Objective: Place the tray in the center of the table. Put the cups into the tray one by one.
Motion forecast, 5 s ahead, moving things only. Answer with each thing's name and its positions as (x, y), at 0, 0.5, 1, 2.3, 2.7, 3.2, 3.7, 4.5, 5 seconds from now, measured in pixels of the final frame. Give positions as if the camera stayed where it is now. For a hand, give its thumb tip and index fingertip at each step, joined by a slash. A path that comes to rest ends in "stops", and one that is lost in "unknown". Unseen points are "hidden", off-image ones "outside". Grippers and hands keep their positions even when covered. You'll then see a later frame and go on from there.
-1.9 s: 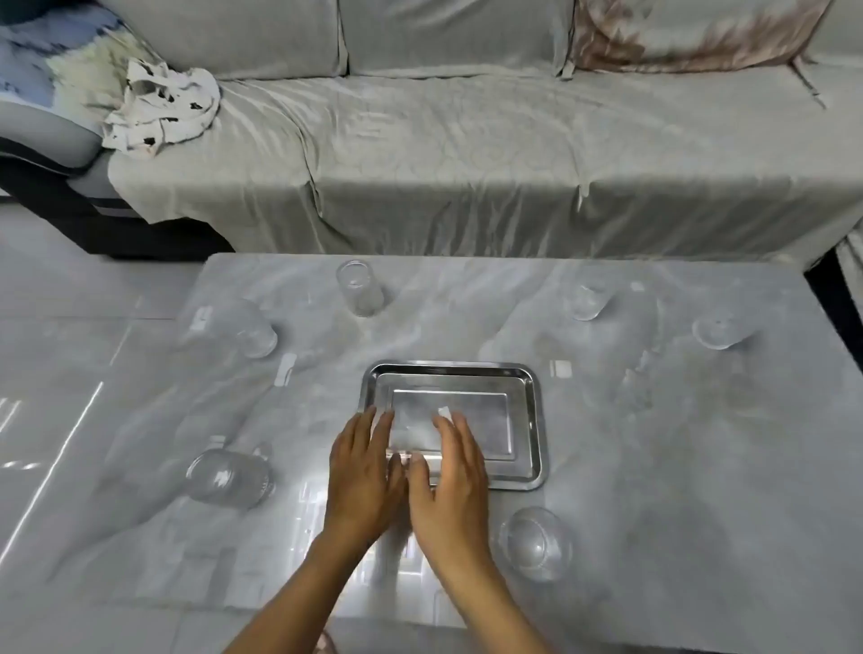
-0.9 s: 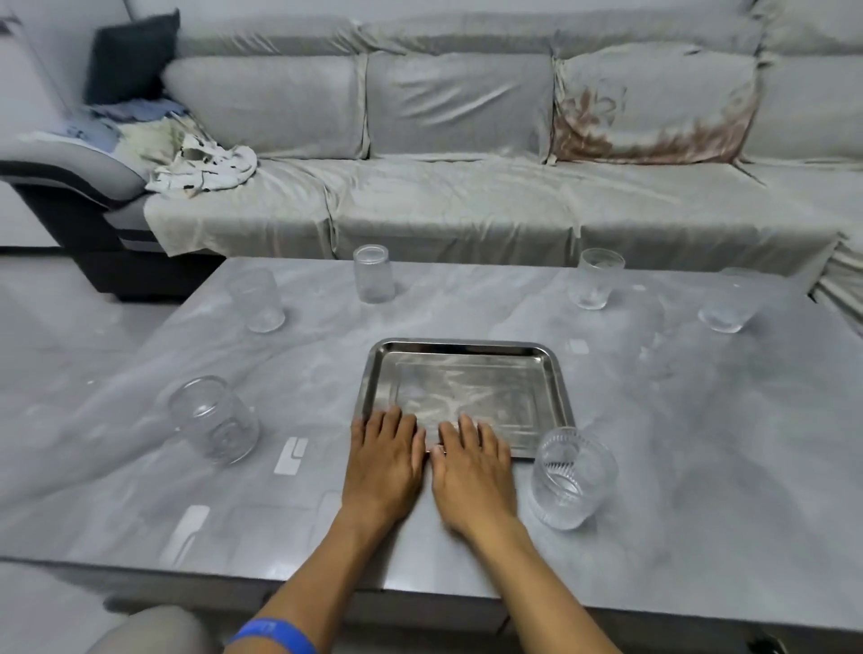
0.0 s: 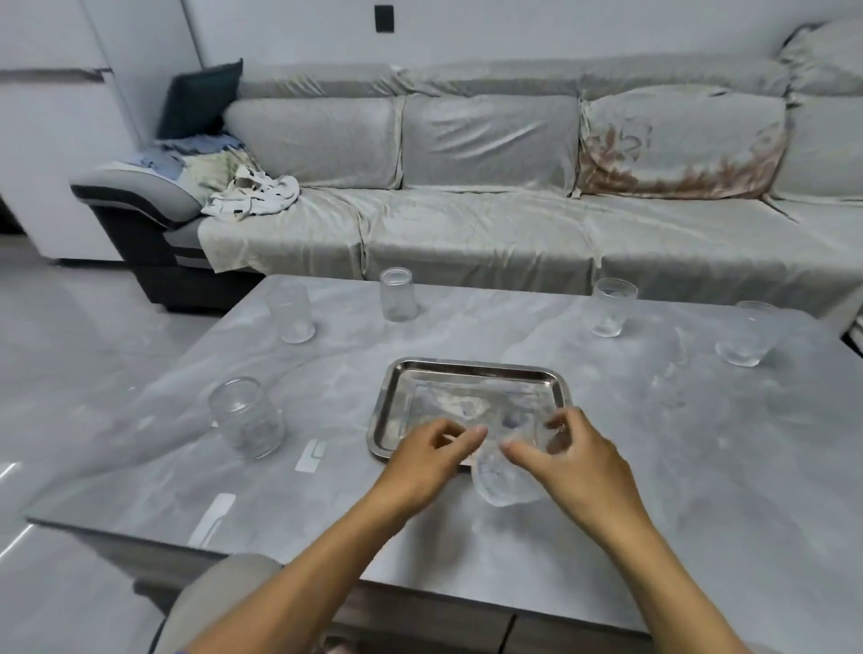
ribbed clear glass cup: (512, 463) (420, 384) (405, 402) (385, 415) (404, 407) (405, 408) (422, 409) stops
ribbed clear glass cup: (247, 418) (247, 418) (247, 418) (395, 355) (488, 390) (482, 418) (480, 416) (473, 420) (473, 420)
left hand: (483, 426)/(485, 436) (399, 371)/(406, 370) (376, 421)/(382, 415) (411, 376)/(389, 319) (421, 387)/(407, 348) (419, 411)/(405, 363) (437, 417)/(418, 363) (527, 360)/(515, 308) (556, 337)/(549, 300)
right hand: (497, 439)/(530, 419) (388, 415)/(422, 363) (380, 424)/(415, 373) (383, 410)/(409, 327) (464, 413)/(501, 364) (462, 436)/(493, 386) (459, 439)/(491, 388) (525, 411)/(551, 355) (627, 330)/(613, 309)

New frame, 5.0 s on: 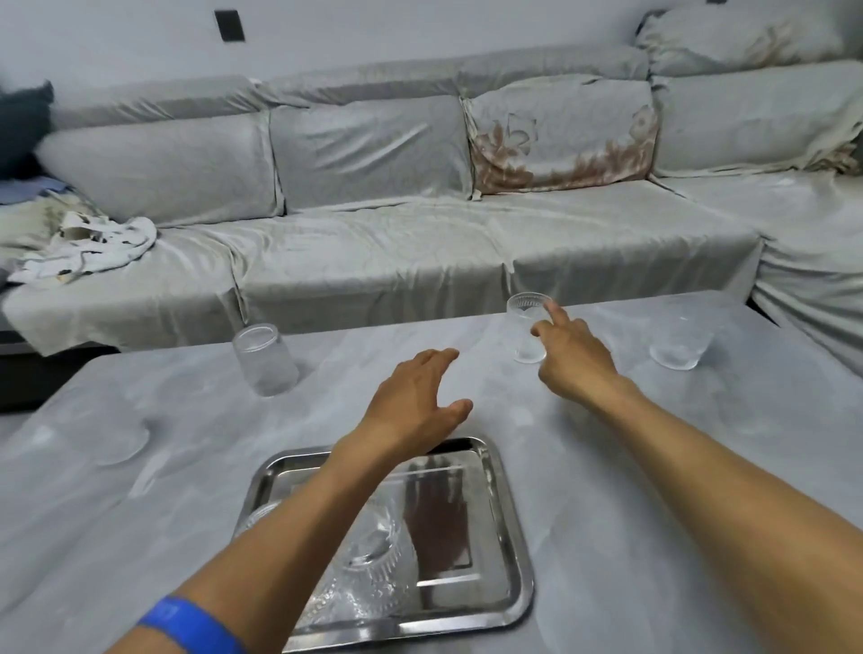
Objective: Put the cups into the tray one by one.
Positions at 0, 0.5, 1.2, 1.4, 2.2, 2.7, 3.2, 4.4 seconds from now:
ribbed clear glass cup: (530, 328) (498, 346) (402, 390) (419, 412) (440, 533) (438, 542) (444, 547) (444, 547)
ribbed clear glass cup: (685, 336) (685, 336) (685, 336) (685, 336) (685, 336) (685, 336) (685, 336) (551, 344)
left hand: (466, 398)/(450, 346) (447, 387)/(431, 329) (431, 421)/(395, 372) (404, 463)/(388, 408) (267, 538)/(285, 504) (263, 540)/(276, 505) (292, 502)/(297, 461) (506, 344)/(477, 328)
right hand: (552, 360)/(532, 334) (519, 377)/(510, 349) (448, 428)/(410, 437) (460, 417)/(451, 408) (399, 550)/(421, 475) (387, 558)/(421, 478) (403, 534)/(441, 446) (571, 347)/(572, 354)

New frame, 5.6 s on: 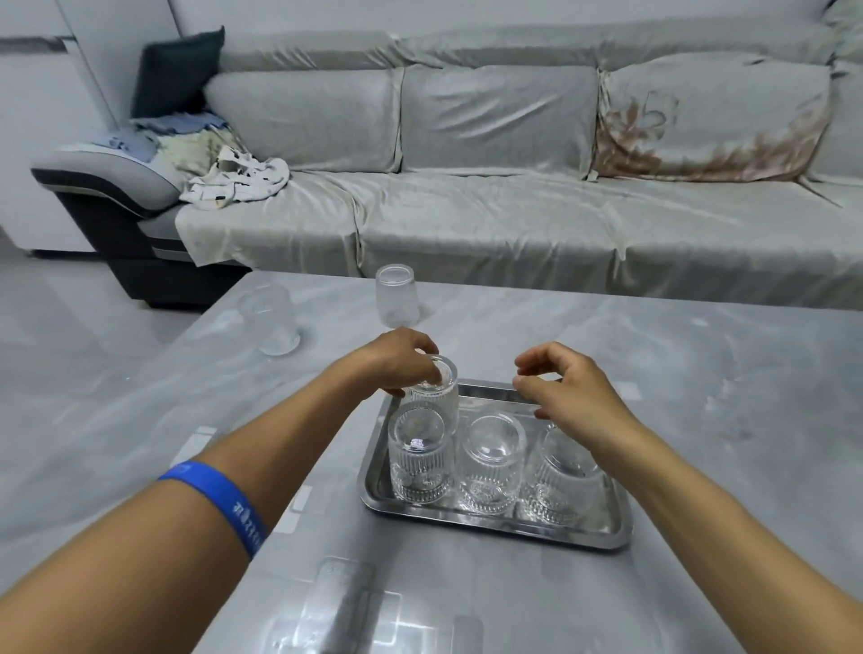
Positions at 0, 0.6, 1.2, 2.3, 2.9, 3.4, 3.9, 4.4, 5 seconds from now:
ribbed clear glass cup: (271, 321) (271, 321) (381, 265) (491, 394) stops
ribbed clear glass cup: (396, 295) (396, 295) (396, 295) (396, 295) (396, 295) (400, 296) (458, 247) (540, 295) (553, 398)
left hand: (439, 374)/(437, 355) (284, 337)/(273, 300) (364, 278)/(361, 277) (414, 373)/(419, 355) (386, 319)/(371, 295) (410, 300)/(387, 261) (466, 285)/(454, 219) (515, 331)/(515, 247) (404, 365)/(409, 354)
right hand: (512, 374)/(513, 361) (429, 355)/(427, 341) (484, 265)/(492, 265) (466, 402)/(482, 354) (464, 336)/(481, 314) (491, 324)/(495, 306) (471, 279)/(495, 236) (534, 312)/(567, 277) (533, 406)/(561, 369)

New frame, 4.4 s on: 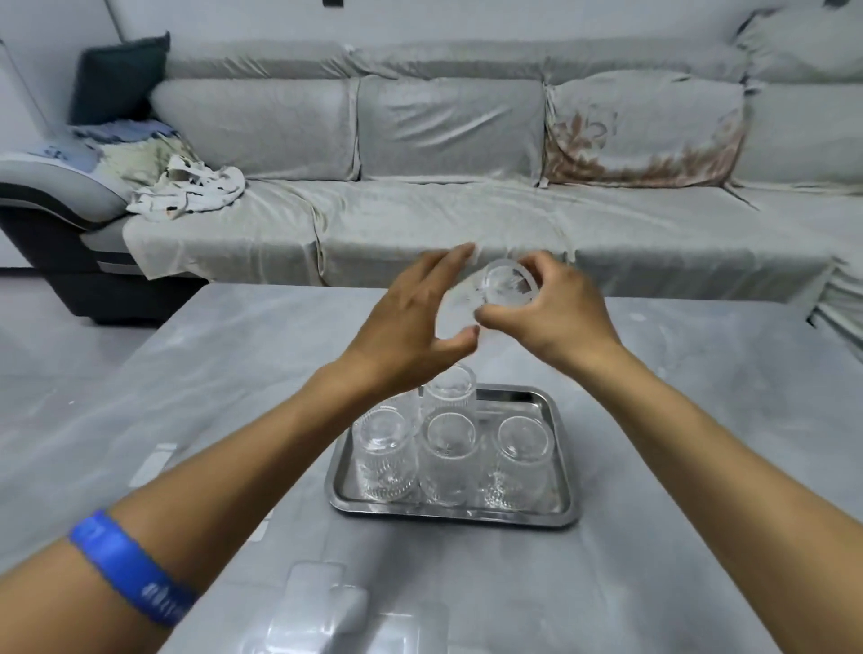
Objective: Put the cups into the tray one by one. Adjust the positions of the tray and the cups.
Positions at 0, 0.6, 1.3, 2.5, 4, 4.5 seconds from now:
ribbed clear glass cup: (485, 299) (506, 393) stops
left hand: (464, 332)/(461, 256) (366, 369)/(371, 359) (332, 392)/(359, 386) (366, 506)/(368, 433) (410, 495)/(366, 432) (400, 491)/(364, 432)
right hand: (481, 314)/(511, 282) (488, 401)/(513, 366) (583, 402)/(552, 392) (520, 508)/(544, 430) (510, 499)/(536, 441) (507, 499)/(530, 439)

